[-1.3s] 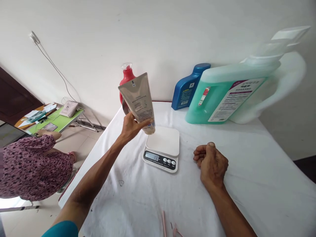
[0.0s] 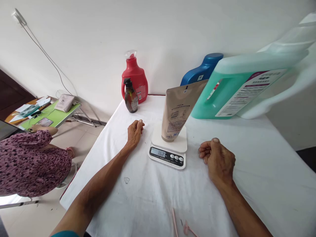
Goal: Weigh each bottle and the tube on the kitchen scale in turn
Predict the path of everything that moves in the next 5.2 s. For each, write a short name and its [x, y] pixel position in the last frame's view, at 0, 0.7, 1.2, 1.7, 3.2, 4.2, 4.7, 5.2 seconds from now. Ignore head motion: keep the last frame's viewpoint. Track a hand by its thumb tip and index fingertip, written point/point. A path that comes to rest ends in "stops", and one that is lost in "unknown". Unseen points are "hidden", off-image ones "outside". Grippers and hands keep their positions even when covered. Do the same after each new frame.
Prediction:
beige squeeze tube: [179, 111] [179, 111] [179, 111] [179, 111] [257, 101] stops
dark olive pump bottle: [131, 98] [131, 98] [131, 98] [131, 98] [131, 98] [131, 98] [131, 95] [148, 93]
left hand: [141, 119]/[143, 127] [143, 121]/[143, 128] [143, 122]/[143, 128] [138, 119]/[142, 122] [270, 114]/[249, 111] [134, 100]/[120, 93] [139, 103]/[130, 99] [158, 105]/[151, 97]

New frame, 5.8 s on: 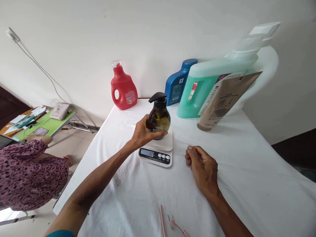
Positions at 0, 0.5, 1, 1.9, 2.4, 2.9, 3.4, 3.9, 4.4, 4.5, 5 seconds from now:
dark olive pump bottle: [159, 118] [161, 119] [161, 119] [161, 119] [161, 119] [161, 119] [161, 119] [160, 120] [173, 111] [188, 106] [193, 106]
left hand: [166, 133]/[156, 121] [129, 116]/[137, 120] [128, 122]/[136, 127] [135, 122]/[138, 128] [137, 124]/[138, 129] [138, 124]/[138, 129] [137, 123]/[138, 128] [163, 128]/[153, 113] [183, 121]/[173, 112] [197, 115]/[186, 107] [202, 117]/[188, 109]
right hand: [187, 146]/[188, 157] [185, 142]/[187, 151] [181, 137]/[181, 145] [181, 136]/[180, 145] [181, 136]/[180, 145] [181, 137]/[179, 145] [180, 136]/[180, 145] [185, 133]/[182, 144] [196, 131]/[188, 149] [200, 131]/[193, 148] [204, 131]/[196, 147]

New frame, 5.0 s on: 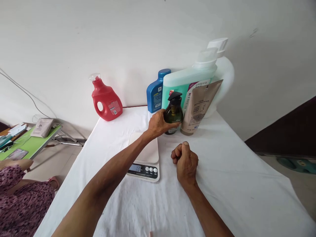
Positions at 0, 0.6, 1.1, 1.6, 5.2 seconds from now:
red detergent jug: [106, 101] [106, 101] [105, 103] [96, 120] [137, 123]
left hand: [182, 125]/[169, 117] [106, 104]/[94, 100] [108, 103]/[103, 111] [92, 120]/[84, 131] [116, 136]/[115, 144]
right hand: [185, 140]/[180, 157] [182, 140]/[174, 154] stops

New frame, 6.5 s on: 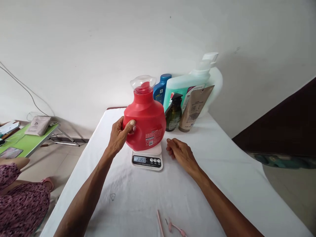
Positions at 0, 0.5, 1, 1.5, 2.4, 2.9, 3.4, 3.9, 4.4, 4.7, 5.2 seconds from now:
dark olive pump bottle: [173, 114] [173, 114] [173, 114] [173, 114] [173, 114] [174, 113] [161, 120] [147, 126] stops
red detergent jug: [145, 121] [152, 119] [216, 123] [213, 121] [196, 125] stops
left hand: [132, 119]/[131, 128] [148, 117]/[133, 128] [215, 118]/[195, 125] [213, 120]/[196, 127] [173, 123]/[170, 110] [180, 123]/[171, 116] unknown
right hand: [168, 138]/[170, 150] [178, 163]/[186, 179] [173, 177]/[177, 192] [172, 176]/[180, 190] [172, 156]/[171, 172] [172, 157]/[171, 173] [171, 156]/[171, 174] stops

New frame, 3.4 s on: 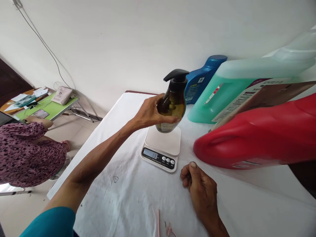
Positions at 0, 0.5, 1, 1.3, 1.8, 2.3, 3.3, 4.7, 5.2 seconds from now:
dark olive pump bottle: [190, 115] [170, 119] [168, 119] [168, 119] [168, 119] [168, 119] [168, 119] [150, 95] [132, 80]

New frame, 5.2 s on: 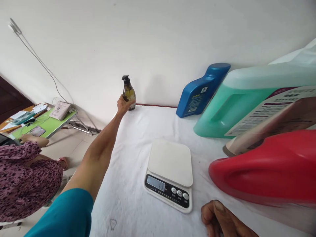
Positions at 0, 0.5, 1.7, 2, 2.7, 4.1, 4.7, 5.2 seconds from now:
blue plastic bottle: [198, 93] [198, 93] [190, 96] [166, 103] [177, 139] [178, 136] stops
left hand: [135, 102]/[128, 98] [135, 103]/[123, 96] [192, 101]/[181, 97] [170, 106]/[159, 100] [179, 154]/[168, 133] [134, 140]/[139, 151] [139, 142]/[139, 152] [140, 143]/[139, 152]

